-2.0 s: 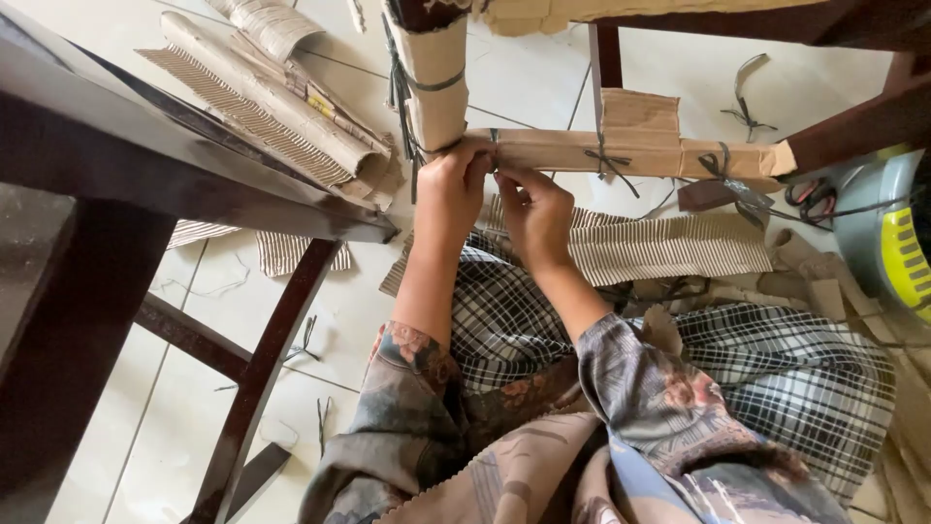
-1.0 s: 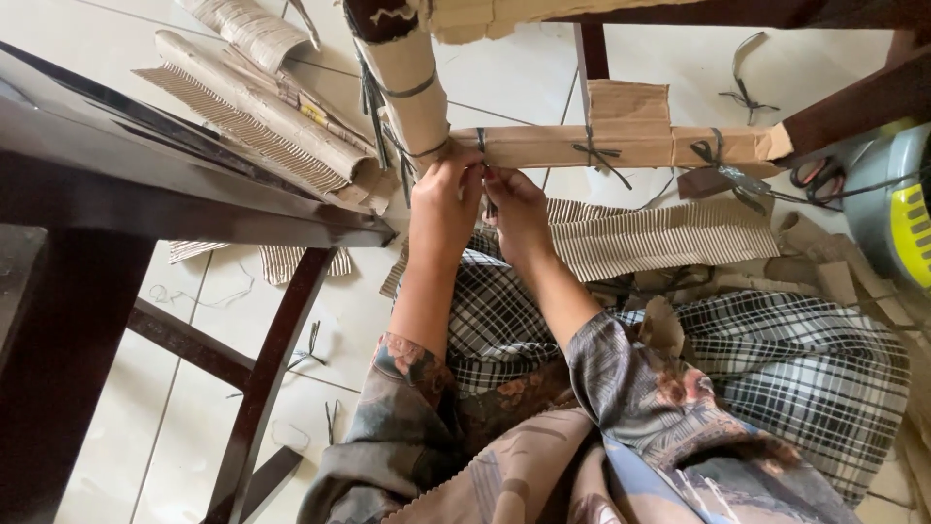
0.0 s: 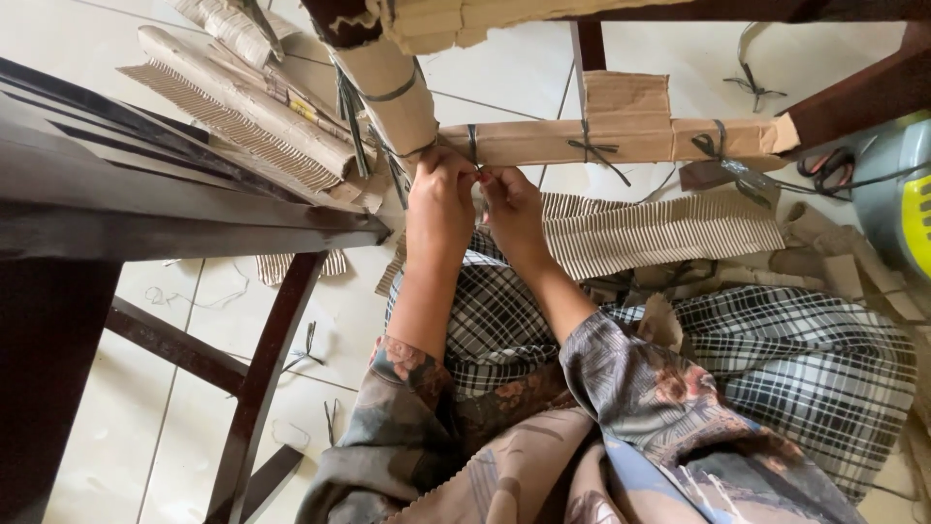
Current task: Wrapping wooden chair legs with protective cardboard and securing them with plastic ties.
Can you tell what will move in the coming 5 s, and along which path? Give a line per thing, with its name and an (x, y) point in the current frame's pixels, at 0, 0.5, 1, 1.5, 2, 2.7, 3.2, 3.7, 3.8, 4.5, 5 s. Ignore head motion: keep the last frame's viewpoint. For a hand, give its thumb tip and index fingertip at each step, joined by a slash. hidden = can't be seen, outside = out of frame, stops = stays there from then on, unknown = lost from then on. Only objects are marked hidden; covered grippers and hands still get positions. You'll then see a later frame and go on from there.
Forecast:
black plastic tie: (476, 160) (475, 153) (490, 149) (497, 172) stops
smooth brown cardboard piece: hidden hidden hidden hidden (801, 269) (845, 162) (824, 135) (829, 113) (834, 107) (825, 112) (801, 123)
long corrugated cardboard strip: (658, 234) (658, 234) (658, 234) (698, 236) (643, 229) stops
left hand: (474, 176)/(470, 175) (480, 176)/(472, 173) (490, 163)/(482, 157) (626, 290)/(626, 269) (649, 257)/(653, 227) (711, 237)/(727, 183) (819, 169)/(762, 103) (806, 138)/(770, 121) (814, 137)/(773, 125) (812, 133)/(773, 122) (784, 145)/(749, 126)
right hand: (487, 179)/(476, 181) (484, 177)/(478, 177) (486, 192)/(480, 193) (630, 290)/(634, 248) (806, 249)/(798, 232) (885, 171)/(890, 174) (920, 183)/(924, 163) (898, 237)/(897, 218) (850, 238)/(850, 230) (775, 217)/(773, 223) (783, 191)/(788, 215)

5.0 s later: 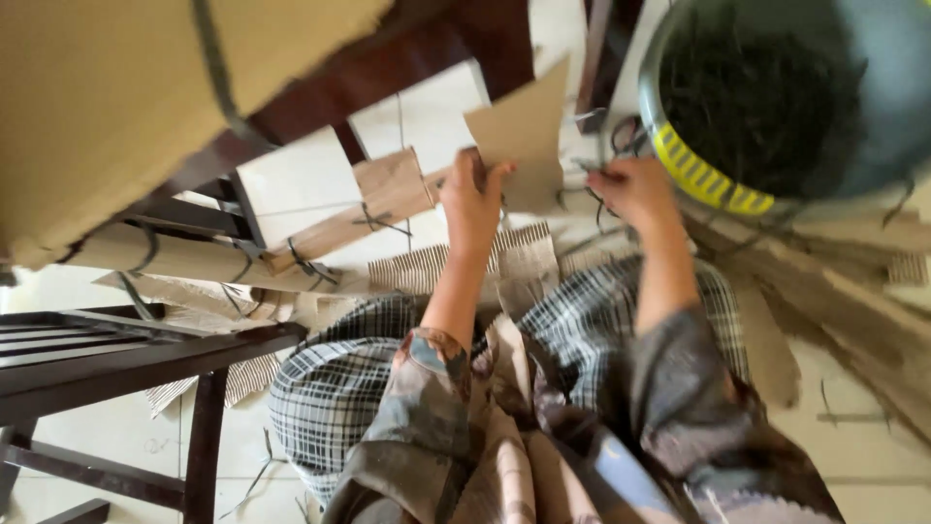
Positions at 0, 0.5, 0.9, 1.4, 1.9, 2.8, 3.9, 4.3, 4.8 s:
smooth brown cardboard piece: (524, 143) (534, 143) (518, 137) (531, 148) (507, 155) (505, 126) (499, 138) (493, 131) (492, 147)
black plastic tie: (589, 167) (632, 119) (597, 101) (559, 114) (553, 115) (551, 126) (529, 148) (522, 148) (519, 165)
left hand: (520, 163)/(490, 159) (529, 168)/(481, 169) (524, 165)/(471, 157) (452, 140)/(422, 99) (463, 153)/(464, 126) (499, 160)/(510, 165) (515, 158)/(527, 148) (507, 150)/(519, 137) (501, 160)/(498, 142)
right hand: (588, 181)/(608, 197) (637, 134)/(625, 130) (618, 97)/(609, 99) (565, 100)/(561, 110) (548, 118)/(557, 109) (511, 146)/(547, 136) (541, 140)/(530, 146) (532, 141)/(525, 153) (548, 167)/(538, 175)

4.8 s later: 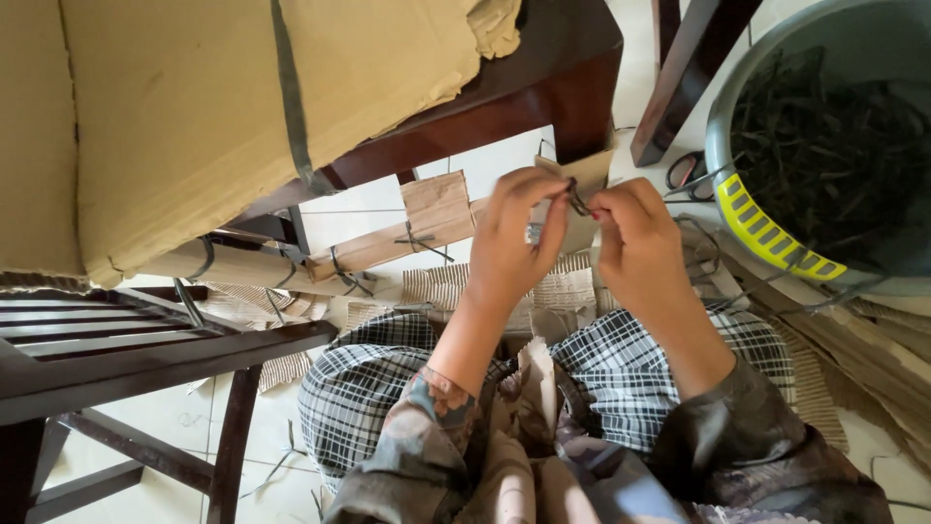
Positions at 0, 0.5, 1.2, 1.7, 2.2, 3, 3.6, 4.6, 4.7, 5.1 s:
black plastic tie: (577, 199) (548, 184) (556, 176) (547, 188) (550, 175) (556, 169) (554, 171) (572, 172) stops
left hand: (562, 193)/(564, 176) (551, 198)/(548, 191) (501, 162)/(506, 167) (543, 185)/(556, 179) (547, 171)/(550, 164) (555, 179)/(513, 142) (544, 178)/(507, 159) (547, 321)/(547, 276) (545, 327)/(548, 281) (549, 329)/(552, 291)
right hand: (605, 204)/(593, 210) (572, 193)/(566, 196) (591, 173)/(589, 190) (556, 192)/(544, 200) (573, 184)/(555, 182) (578, 172)/(564, 182) (565, 183)/(553, 192) (583, 285)/(594, 274) (565, 284)/(576, 276) (626, 265)/(633, 259)

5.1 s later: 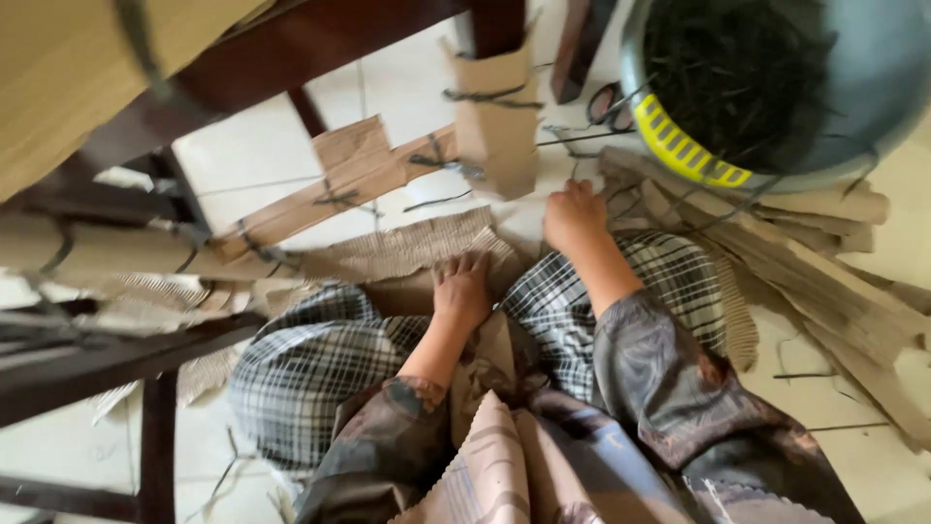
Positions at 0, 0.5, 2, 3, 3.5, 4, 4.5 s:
black plastic tie: hidden (565, 194) (512, 218) (500, 190) (587, 137) (627, 76) (547, 51)
long corrugated cardboard strip: (400, 249) (382, 269) stops
left hand: (488, 293)/(486, 255) (507, 274)/(511, 244) (485, 249)/(480, 239) (422, 189)/(415, 177) (436, 214)/(439, 193) (446, 220)/(450, 193) (394, 167)/(351, 122)
right hand: (553, 216)/(559, 210) (546, 225)/(549, 230) (554, 194)/(558, 195) (587, 196)/(577, 192) (677, 143)/(668, 136) (729, 100)/(723, 88) (595, 43)/(590, 46)

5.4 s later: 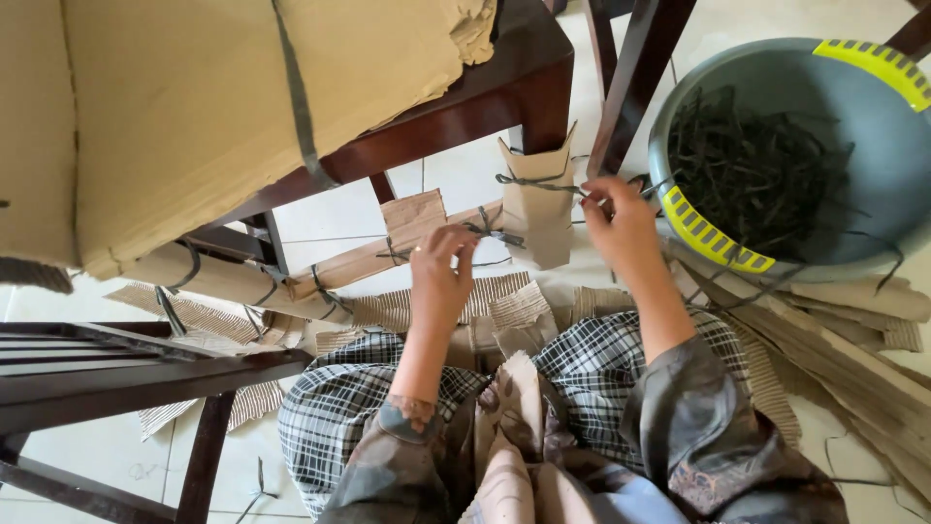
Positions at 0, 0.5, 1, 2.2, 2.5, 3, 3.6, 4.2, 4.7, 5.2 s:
black plastic tie: (579, 194) (548, 235) (560, 227) (545, 233) (544, 233) (532, 244) (542, 247) (540, 228) (553, 225) (563, 230)
left hand: (471, 243)/(478, 243) (538, 256)/(552, 244) (554, 237)/(570, 226) (529, 233)/(518, 216) (534, 231)/(527, 217) (518, 232)/(511, 220) (540, 254)/(536, 247) (486, 242)/(499, 240) (531, 238)/(535, 242) (544, 236)/(550, 234)
right hand: (586, 206)/(581, 190) (560, 245)/(550, 239) (552, 254)/(538, 249) (540, 246)/(539, 239) (548, 238)/(538, 241) (539, 247)/(537, 253) (545, 247)/(539, 249) (561, 217)/(553, 221) (564, 226)/(558, 224) (537, 245)/(542, 252)

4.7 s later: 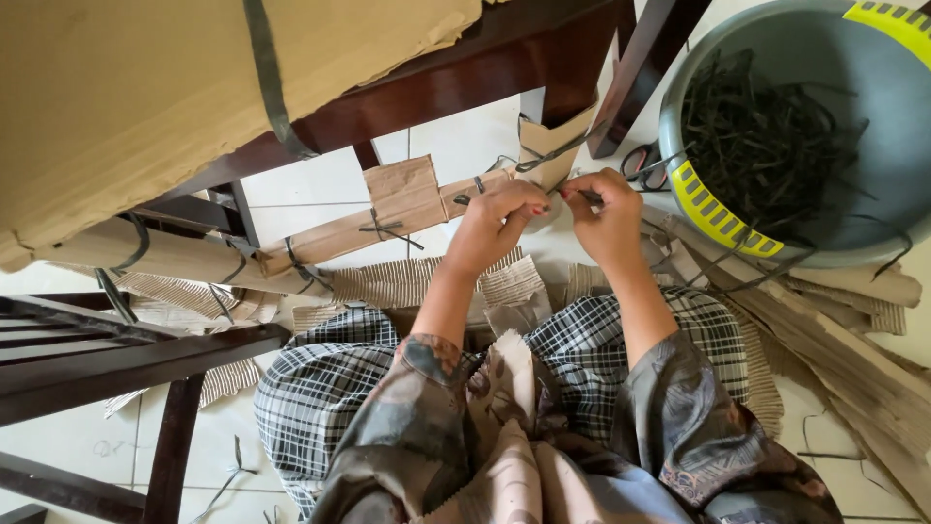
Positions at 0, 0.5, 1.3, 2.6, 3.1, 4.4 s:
black plastic tie: (553, 191) (565, 196) (547, 191) (542, 193) (538, 192) (541, 148)
left hand: (541, 205)/(546, 209) (555, 202)/(562, 200) (538, 184)/(543, 181) (536, 200)/(509, 157) (538, 201)/(503, 179) (527, 305)/(529, 268)
right hand: (571, 191)/(565, 189) (548, 212)/(553, 220) (555, 189)/(546, 187) (551, 196)/(553, 195) (544, 197)/(550, 192) (540, 263)/(543, 251)

